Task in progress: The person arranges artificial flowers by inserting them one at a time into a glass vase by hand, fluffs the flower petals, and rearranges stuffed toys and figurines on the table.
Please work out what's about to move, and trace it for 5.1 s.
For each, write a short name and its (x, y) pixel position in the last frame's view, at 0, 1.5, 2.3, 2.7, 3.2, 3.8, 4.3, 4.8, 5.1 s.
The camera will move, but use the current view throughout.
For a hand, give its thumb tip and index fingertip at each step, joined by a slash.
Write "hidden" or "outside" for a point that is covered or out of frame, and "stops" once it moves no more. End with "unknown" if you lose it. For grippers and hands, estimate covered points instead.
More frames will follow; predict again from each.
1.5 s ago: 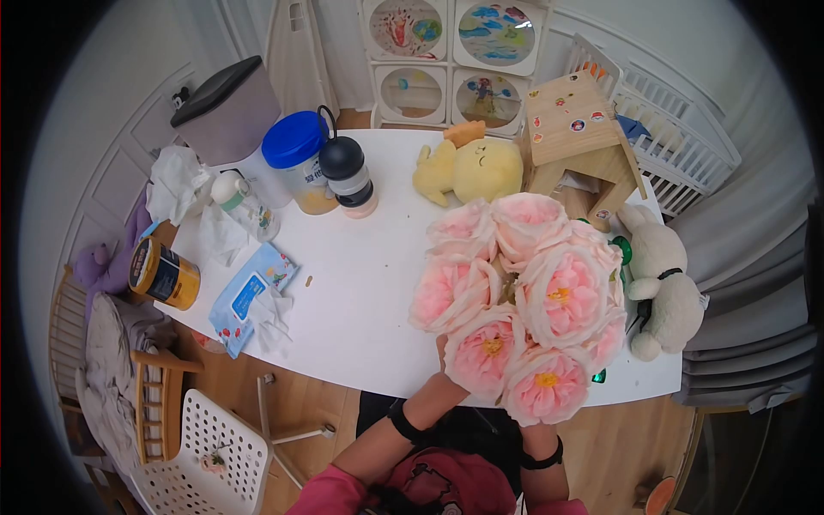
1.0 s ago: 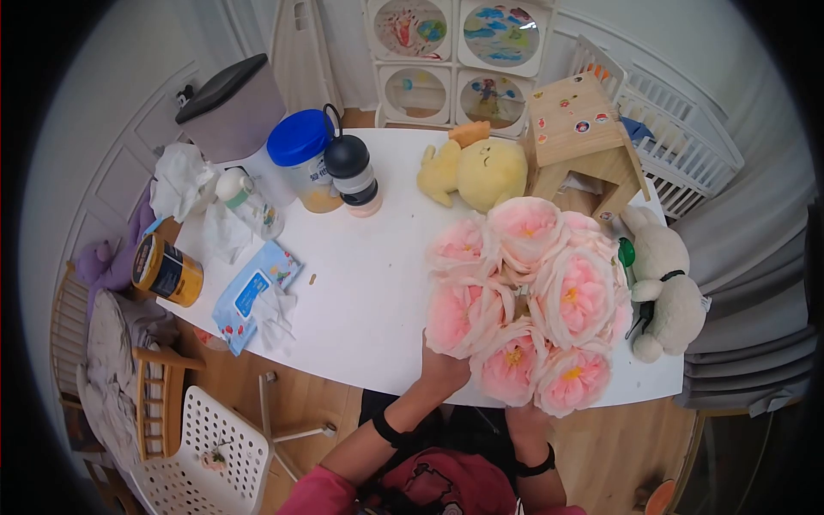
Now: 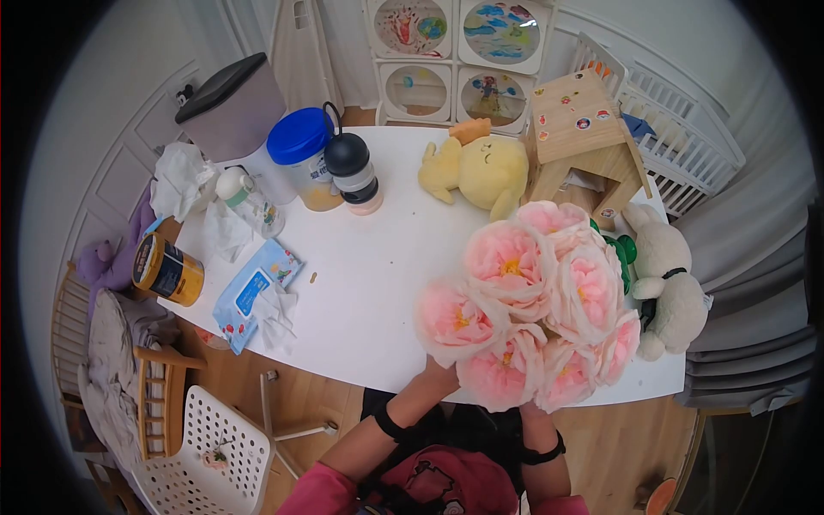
bouquet of pink artificial roses: (530, 306) (544, 321) (542, 330) (542, 331) (543, 329) (545, 327) (548, 332) (554, 334) (554, 338)
left hand: (482, 356)/(482, 331) (490, 337)/(488, 306) (506, 355)/(508, 325) (505, 353)/(509, 326) (501, 356)/(502, 329) (496, 359)/(492, 322) (502, 360)/(501, 322) (495, 364)/(499, 322) (451, 252)/(492, 272)
right hand: (510, 358)/(520, 334) (507, 363)/(516, 342) (506, 379)/(514, 359) (505, 368)/(513, 347) (503, 351)/(511, 329) (491, 349)/(497, 328) (501, 350)/(506, 329) (512, 351)/(517, 331) (529, 333)/(532, 314)

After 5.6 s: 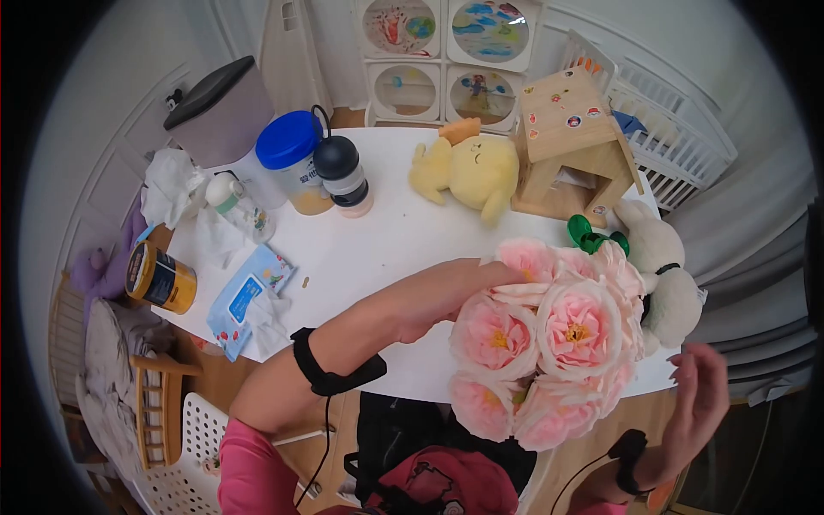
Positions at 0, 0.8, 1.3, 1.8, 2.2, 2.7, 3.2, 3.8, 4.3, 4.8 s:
left hand: (526, 272)/(531, 283) (527, 294)/(537, 279) (502, 313)/(489, 252) (525, 394)/(556, 332) (488, 397)/(551, 372) (492, 393)/(548, 378) (484, 385)/(539, 366) (481, 366)/(514, 351) (474, 359)/(515, 345) (535, 399)/(548, 352)
right hand: (674, 367)/(679, 352) (590, 310)/(606, 294) (612, 359)/(632, 321) (584, 416)/(590, 388) (592, 401)/(580, 373) (625, 414)/(644, 383) (600, 404)/(612, 388) (602, 413)/(599, 398) (589, 406)/(603, 389) (592, 406)/(604, 389)

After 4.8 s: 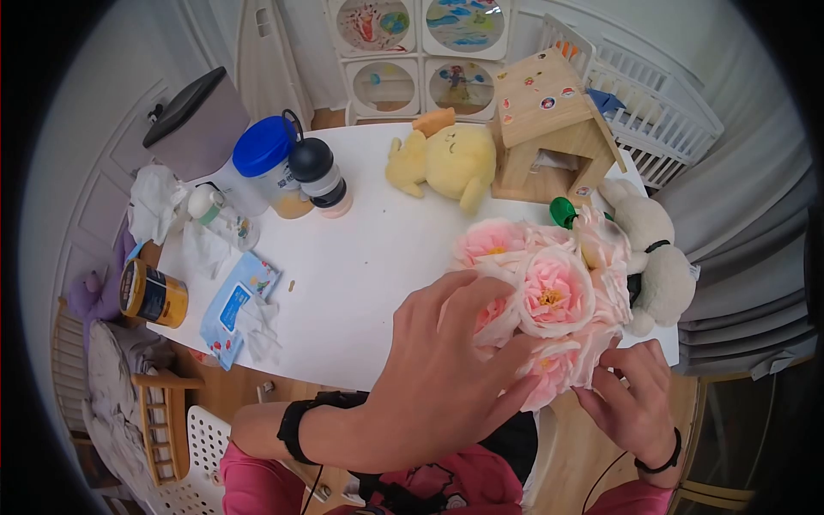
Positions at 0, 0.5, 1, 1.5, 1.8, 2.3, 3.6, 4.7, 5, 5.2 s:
bouquet of pink artificial roses: (537, 313) (535, 311) (512, 317) (507, 316) (502, 316) (498, 315) (449, 332) (429, 323) stops
left hand: (519, 390)/(527, 341) (500, 376)/(514, 354) (431, 342)/(442, 320) (498, 388)/(507, 357) (479, 383)/(501, 367) (464, 376)/(483, 354) (467, 440)/(487, 394) (412, 431)/(426, 384) (408, 418)/(415, 380) (409, 405)/(409, 373)
right hand: (583, 393)/(594, 376) (576, 395)/(578, 377) (604, 360)/(618, 329) (586, 357)/(594, 333) (569, 357)/(560, 346) (562, 364)/(553, 338) (517, 368)/(506, 345) (433, 340)/(436, 285) (446, 347)/(452, 298) (451, 340)/(458, 296)

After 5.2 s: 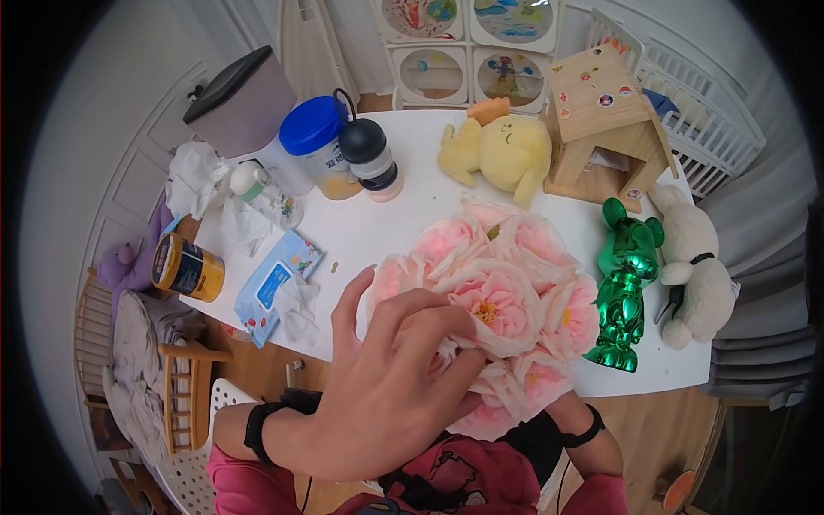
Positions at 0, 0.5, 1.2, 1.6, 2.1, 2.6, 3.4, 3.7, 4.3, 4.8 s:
bouquet of pink artificial roses: (484, 317) (485, 313) (484, 316) (480, 313) (456, 317) (449, 320) (444, 324) (442, 325) (453, 322) (448, 304)
left hand: (455, 401)/(461, 370) (459, 390)/(466, 350) (446, 354)/(440, 303) (446, 347)/(457, 298) (411, 349)/(427, 300) (455, 404)/(462, 365) (412, 285)/(410, 247) (399, 279)/(402, 251) (456, 387)/(461, 350) (402, 411)/(407, 403)
right hand: (498, 336)/(509, 291) (524, 327)/(534, 292) (538, 266)/(527, 254) (529, 268)/(517, 255) (506, 341)/(510, 283) (466, 332)/(486, 265) (447, 308)/(470, 250) (446, 302)/(463, 252) (461, 338)/(467, 302) (463, 343)/(468, 307)

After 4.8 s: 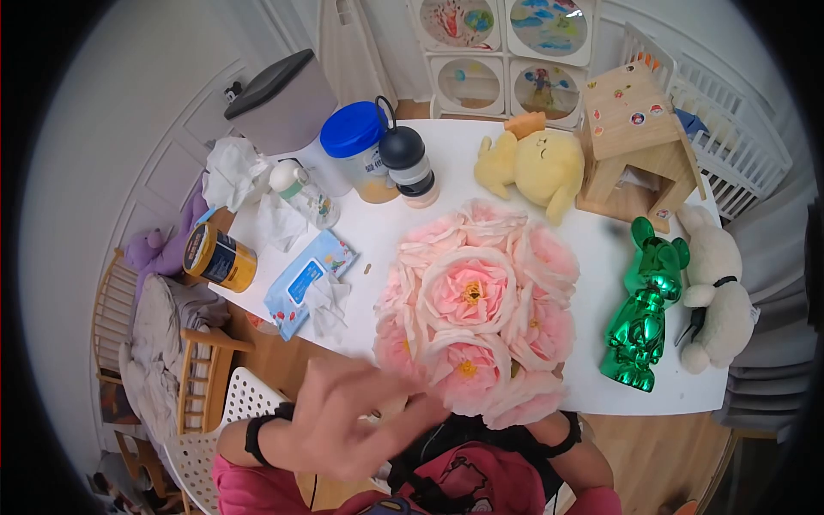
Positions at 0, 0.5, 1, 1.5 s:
bouquet of pink artificial roses: (476, 312) (480, 308) (486, 307) (498, 302)
left hand: (424, 408)/(431, 399) (504, 457)/(490, 409) (486, 386)/(464, 343) (484, 370)/(440, 311)
right hand: (488, 350)/(495, 315) (520, 343)/(516, 306) (488, 359)/(503, 312) (548, 328)/(518, 322)

